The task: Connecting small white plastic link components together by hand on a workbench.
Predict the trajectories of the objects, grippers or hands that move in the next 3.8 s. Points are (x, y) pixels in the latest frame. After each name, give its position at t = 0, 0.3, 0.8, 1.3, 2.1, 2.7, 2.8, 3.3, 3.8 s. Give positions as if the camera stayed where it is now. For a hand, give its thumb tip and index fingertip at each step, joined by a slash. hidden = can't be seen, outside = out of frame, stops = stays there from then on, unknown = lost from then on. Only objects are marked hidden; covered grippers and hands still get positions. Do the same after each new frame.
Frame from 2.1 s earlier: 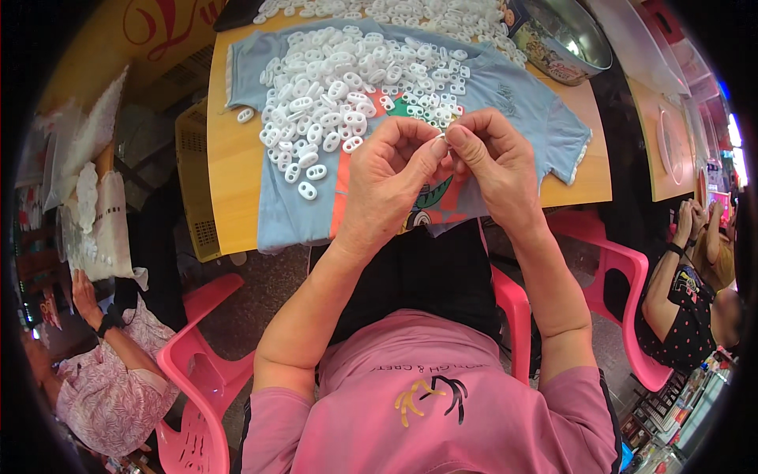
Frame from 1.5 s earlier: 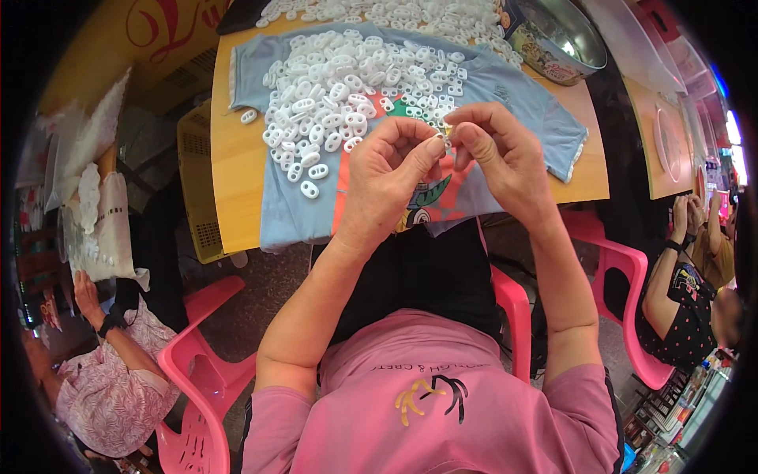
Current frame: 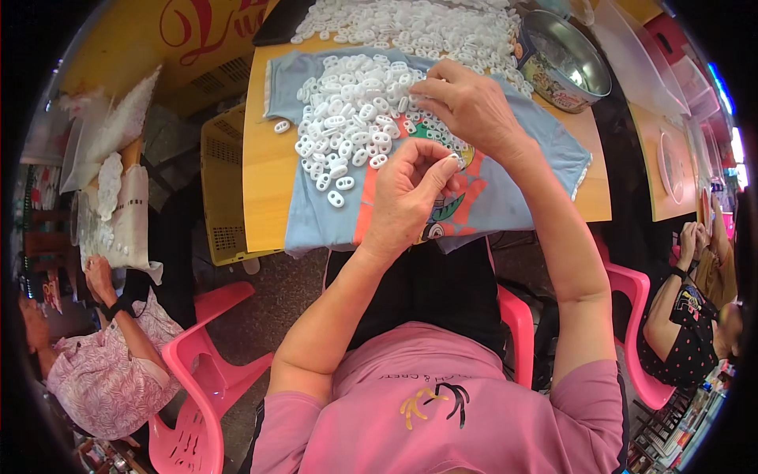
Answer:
small white plastic two-hole insert: (457, 159) (456, 157) (452, 156) (444, 148) stops
white oval plastic two-hole shell: (413, 94) (417, 92) (457, 134) (448, 136) hidden hidden hidden (460, 142) (452, 144)
left hand: (453, 161)/(450, 158) (453, 161)/(451, 158) (449, 159)/(445, 151) (439, 152)/(438, 145) (445, 156)/(443, 153) stops
right hand: (428, 101)/(423, 89) (428, 98)/(428, 86) (471, 125)/(458, 123) (462, 147)/(461, 137) (470, 147)/(462, 129) (472, 150)/(463, 131) (480, 144)/(470, 125) (473, 150)/(463, 134) (464, 156)/(457, 137)

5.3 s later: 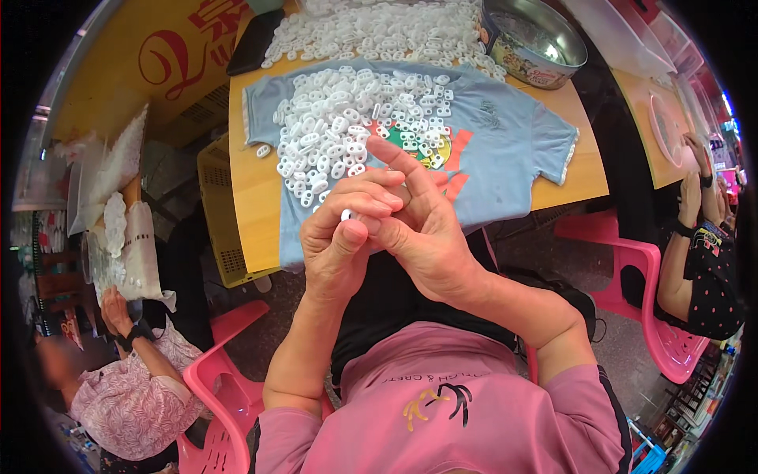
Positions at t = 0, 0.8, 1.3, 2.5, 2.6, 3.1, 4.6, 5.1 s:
small white plastic two-hole insert: hidden (450, 95) (452, 91) (445, 160) (446, 161) (449, 162) (438, 152) (444, 153)
left hand: (354, 239)/(384, 211) (214, 212)/(197, 208) (317, 199)/(316, 172) (441, 165)/(442, 154) (441, 165)/(443, 155) (444, 165)/(444, 156) (441, 158)/(439, 155) (441, 159)/(442, 156)
right hand: (371, 218)/(378, 145) (465, 96)/(466, 86) (462, 92)/(466, 85) (513, 134)/(516, 128) (511, 132)/(514, 126) (476, 115)/(480, 111) (450, 148)/(444, 147) (458, 153)/(461, 143)

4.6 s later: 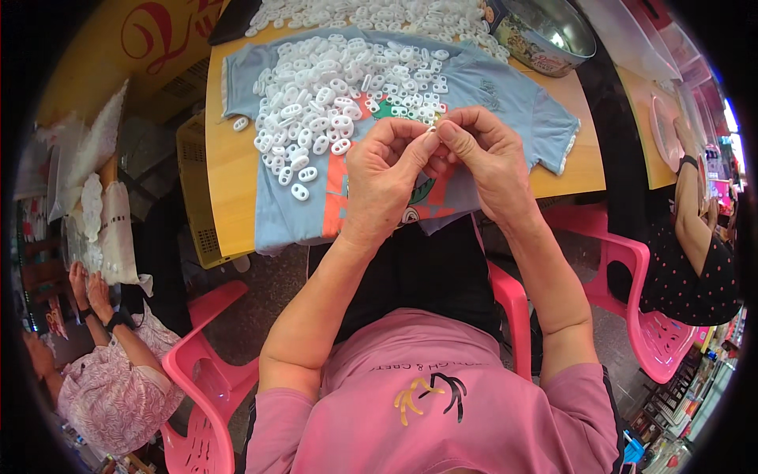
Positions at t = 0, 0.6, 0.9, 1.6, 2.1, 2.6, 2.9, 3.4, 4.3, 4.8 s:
small white plastic two-hole insert: (432, 130) (439, 132) (441, 140) (444, 144) (421, 125) (437, 158) (424, 144) (408, 130) (412, 128) (420, 127)
white oval plastic two-hole shell: hidden hidden hidden hidden hidden (365, 82) (375, 74) (417, 103) (438, 114) (434, 116)
left hand: (435, 136)/(433, 133) (436, 137)/(436, 134) (441, 145)/(440, 144) (443, 148)/(443, 148) (420, 135)/(419, 131) (431, 161)/(428, 154) (418, 151)/(417, 147) (404, 135)/(404, 125) (406, 132)/(409, 126) (415, 131)/(416, 127)
right hand: (446, 127)/(439, 125) (455, 132)/(458, 122) (454, 142)/(463, 138) (455, 148)/(468, 147) (437, 112)/(442, 116) (386, 79)/(379, 72) (393, 80)/(388, 69) (429, 111)/(426, 96) (452, 108)/(428, 96) (450, 114)/(431, 104)

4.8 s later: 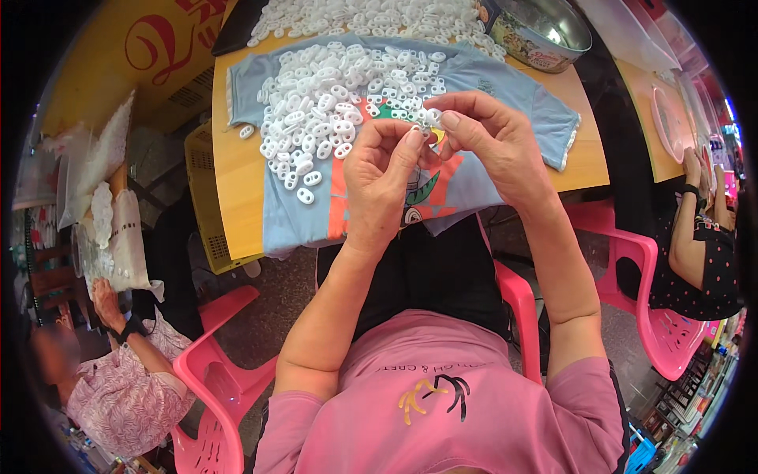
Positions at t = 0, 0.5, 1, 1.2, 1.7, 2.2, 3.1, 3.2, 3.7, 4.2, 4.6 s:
white oval plastic two-hole shell: (432, 117) (427, 122) (434, 117) (429, 117) (423, 119) (420, 113) (351, 171) (292, 178) hidden hidden hidden
small white plastic two-hole insert: hidden hidden hidden hidden hidden hidden hidden hidden (428, 107) (441, 109) (454, 158)
left hand: (415, 133)/(416, 129) (419, 133)/(419, 132) (421, 134)/(419, 132) (421, 135)/(419, 133) (416, 130)/(417, 129) (409, 126)/(413, 122) (343, 189)/(375, 162) (279, 188)/(302, 154) (178, 193)/(160, 192) (365, 154)/(369, 132) (450, 164)/(453, 158)
right hand: (448, 115)/(430, 106) (445, 119)/(430, 105) (450, 118)/(435, 102) (446, 120)/(431, 106) (439, 125)/(428, 108) (435, 118)/(419, 104) (372, 179)/(378, 98) (381, 164)/(372, 103) (447, 113)/(449, 105) (450, 115)/(454, 113) (468, 168)/(459, 149)

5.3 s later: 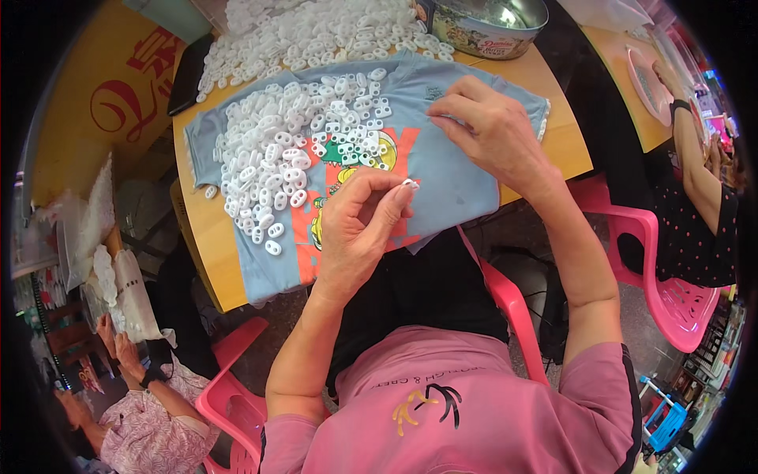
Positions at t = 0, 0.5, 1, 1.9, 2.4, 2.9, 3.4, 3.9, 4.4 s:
small white plastic two-hole insert: (411, 184) (385, 170) (386, 166) (382, 165) (383, 167) (388, 175) (374, 165) stops
white oval plastic two-hole shell: hidden hidden hidden hidden hidden hidden hidden (316, 120) (352, 114)
left hand: (405, 192)/(408, 187) (377, 177)/(385, 174) (384, 174)/(387, 166) (386, 172)/(385, 170) (380, 172)/(385, 171) (390, 180)/(390, 183) (375, 173)/(376, 175) (376, 173)/(378, 174) (375, 172)/(376, 169)
right hand: (446, 119)/(443, 111) (428, 113)/(420, 102) (403, 150)/(396, 148) (392, 156)/(394, 160) (400, 158)/(403, 147) (397, 170)/(406, 168) (368, 118)/(373, 112) (325, 120)/(323, 108) (357, 116)/(349, 110)

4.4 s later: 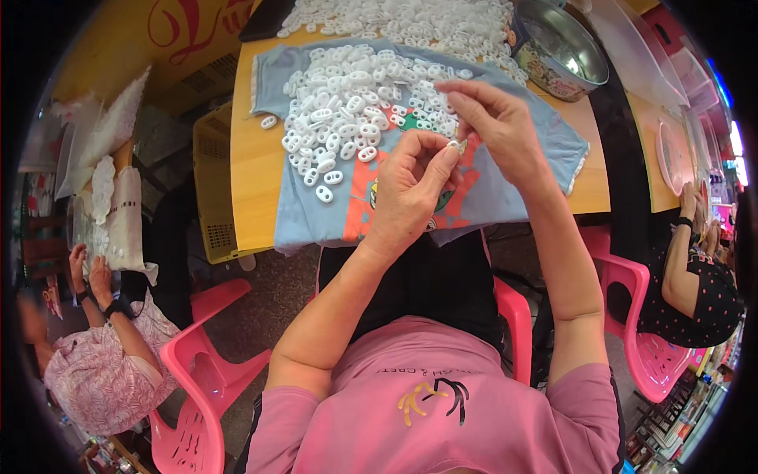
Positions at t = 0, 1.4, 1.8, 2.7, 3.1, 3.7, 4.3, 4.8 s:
small white plastic two-hole insert: (456, 145) (458, 148) (458, 147) (454, 145) (468, 143) (450, 148) (445, 146) (428, 188)
white oval plastic two-hole shell: (444, 97) (470, 135) (469, 138) (458, 140) (474, 132) (459, 139) (450, 135) (432, 176)
left hand: (454, 151)/(452, 150) (456, 154)/(453, 155) (457, 154)/(454, 153) (452, 151)/(450, 154) (454, 146)/(455, 126) (446, 157)/(442, 141) (432, 151)/(426, 141) (446, 203)/(467, 155)
right hand: (450, 100)/(439, 94) (484, 141)/(476, 122) (482, 144)/(474, 125) (464, 153)/(460, 133) (488, 138)/(478, 112) (471, 149)/(464, 115) (465, 142)/(452, 121) (459, 180)/(452, 111)

